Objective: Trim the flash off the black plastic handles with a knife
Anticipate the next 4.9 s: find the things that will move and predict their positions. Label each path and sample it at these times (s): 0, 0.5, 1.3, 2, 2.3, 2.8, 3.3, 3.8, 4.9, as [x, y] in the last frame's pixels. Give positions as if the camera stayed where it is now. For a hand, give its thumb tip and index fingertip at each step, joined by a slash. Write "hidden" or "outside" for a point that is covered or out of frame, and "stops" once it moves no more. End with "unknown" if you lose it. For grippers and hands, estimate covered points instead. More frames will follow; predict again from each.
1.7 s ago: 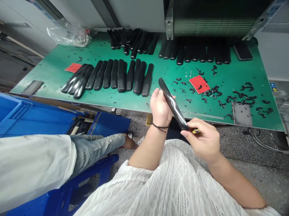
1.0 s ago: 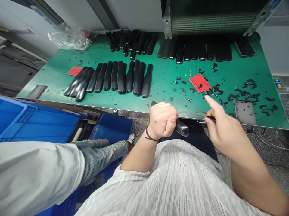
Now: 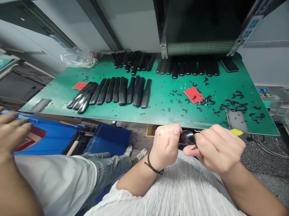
yellow-handled knife: [235, 133] [204, 131] [237, 125] [220, 135] [218, 136] [210, 140] [219, 143] [229, 143] hidden
black plastic handle: [183, 137] [182, 149] [184, 149] [179, 140] [178, 138] [171, 126] [165, 121] [161, 121] [179, 142]
left hand: [179, 129]/[178, 143] [183, 132]/[188, 143] [185, 129]/[191, 140] [177, 116]/[182, 129] [175, 114]/[181, 125] [164, 97]/[173, 111] [152, 102]/[160, 108] [153, 101]/[160, 108] [176, 145]/[178, 148]
right hand: [184, 148]/[194, 142] [196, 143]/[199, 128] [188, 132]/[202, 132] [177, 146]/[189, 140] [177, 146]/[187, 142] [172, 161]/[186, 153] [176, 150]/[189, 150] [203, 127]/[196, 116] [182, 155]/[193, 148]

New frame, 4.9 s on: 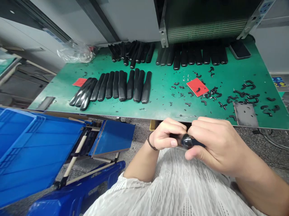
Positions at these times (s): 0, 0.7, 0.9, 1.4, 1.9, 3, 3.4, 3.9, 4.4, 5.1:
yellow-handled knife: hidden [203, 140] [206, 135] [193, 122] hidden [210, 108] [212, 90] [241, 59] [256, 70] [244, 115]
black plastic handle: [182, 140] [183, 134] [185, 141] [172, 125] [181, 132] [129, 86] [130, 82] stops
black plastic handle: [223, 54] [223, 54] [223, 54] [223, 54] [223, 54] [223, 54] [223, 54] [225, 45] [244, 48] [216, 96]
left hand: [179, 143]/[181, 145] [181, 138]/[184, 140] [188, 153]/[190, 147] [171, 125]/[175, 130] [179, 137]/[180, 136] [132, 76]/[129, 70] [134, 72]/[132, 71] [135, 76]/[133, 75] [161, 86]/[159, 85] [202, 86]/[210, 85]
right hand: [185, 156]/[198, 146] [190, 142]/[200, 148] [192, 140]/[206, 147] [188, 134]/[189, 125] [183, 141]/[199, 135] [200, 111]/[200, 105] [206, 92]/[207, 90] [211, 57]/[217, 55] [227, 65]/[233, 61] [231, 108]/[228, 105]

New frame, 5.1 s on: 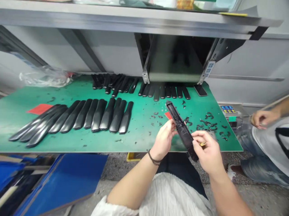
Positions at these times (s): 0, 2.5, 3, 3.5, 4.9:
yellow-handled knife: [203, 144] [190, 155] [189, 144] [188, 134] [208, 147]
black plastic handle: [182, 130] hidden hidden [165, 153] [169, 161]
right hand: [194, 139]/[192, 135] [172, 152]/[175, 148] unknown

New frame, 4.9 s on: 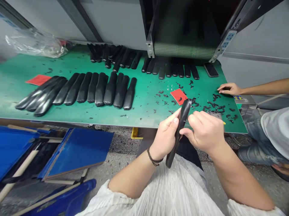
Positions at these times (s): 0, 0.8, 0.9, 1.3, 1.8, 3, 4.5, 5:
yellow-handled knife: [222, 123] [207, 131] [204, 133] [199, 138] [182, 131] [184, 143] [189, 135] [219, 132]
black plastic handle: [178, 133] [173, 126] [172, 123] [164, 116] [155, 114] [162, 132] [169, 151] [171, 150]
left hand: [178, 117]/[183, 108] [170, 109]/[177, 103] [168, 108]/[175, 102] [158, 101]/[164, 96] [146, 101]/[152, 101] [172, 127]/[165, 139] [176, 134]/[179, 141] [177, 127]/[181, 137]
right hand: [179, 131]/[193, 127] [169, 143]/[182, 140] [168, 144]/[181, 142] [162, 156]/[178, 151] [178, 132]/[181, 129] [175, 165]/[179, 142] [178, 142]/[192, 137] [178, 140]/[189, 136]

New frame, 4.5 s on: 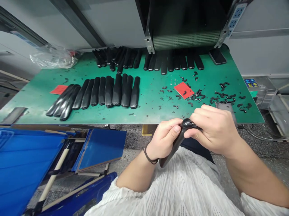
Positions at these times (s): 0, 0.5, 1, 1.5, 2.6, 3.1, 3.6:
yellow-handled knife: [195, 127] [227, 121] [197, 126] [230, 122] [209, 134] [206, 138] [187, 131]
black plastic handle: [175, 143] [177, 143] [179, 142] [178, 141] [171, 128] [160, 117] [155, 116]
left hand: [181, 127]/[185, 134] [181, 119]/[187, 129] [183, 125]/[187, 135] [181, 119]/[188, 127] [162, 101]/[172, 111] [143, 90]/[157, 99] [132, 96]/[142, 100]
right hand: [183, 134]/[198, 129] [183, 132]/[195, 128] [186, 136]/[197, 129] [181, 132]/[196, 130] [171, 145]/[183, 142] [168, 153]/[182, 149] [180, 133]/[184, 128]

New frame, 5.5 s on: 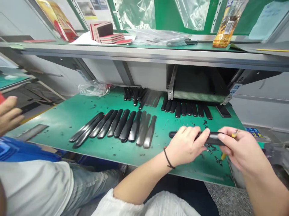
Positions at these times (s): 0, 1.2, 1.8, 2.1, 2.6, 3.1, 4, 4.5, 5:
yellow-handled knife: hidden outside [219, 156] [207, 156] [252, 176] [245, 190] [230, 203] [229, 212] [245, 213]
black plastic handle: [205, 138] [184, 178] [176, 172] [185, 182] [195, 197] [197, 196] [189, 179] [182, 172] [174, 165]
left hand: [205, 148]/[207, 131] [173, 154]/[184, 153] [176, 154]/[184, 151] [187, 167]/[189, 153] unknown

